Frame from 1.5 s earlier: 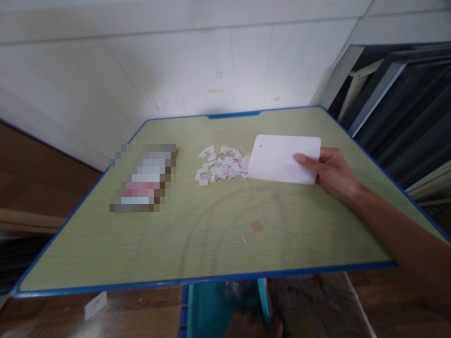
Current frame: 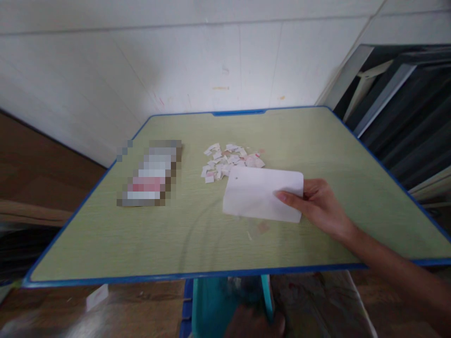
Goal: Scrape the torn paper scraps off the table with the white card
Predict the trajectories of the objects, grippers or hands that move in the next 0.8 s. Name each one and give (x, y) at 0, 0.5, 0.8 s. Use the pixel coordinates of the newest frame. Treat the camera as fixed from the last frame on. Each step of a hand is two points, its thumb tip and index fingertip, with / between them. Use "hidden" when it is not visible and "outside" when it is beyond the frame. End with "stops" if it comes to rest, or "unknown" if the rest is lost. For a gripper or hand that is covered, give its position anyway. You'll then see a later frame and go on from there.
white plastic card: (264, 194) (308, 205) (290, 214)
right hand: (280, 196)/(271, 195) (319, 216)/(313, 207) (298, 226)/(297, 236)

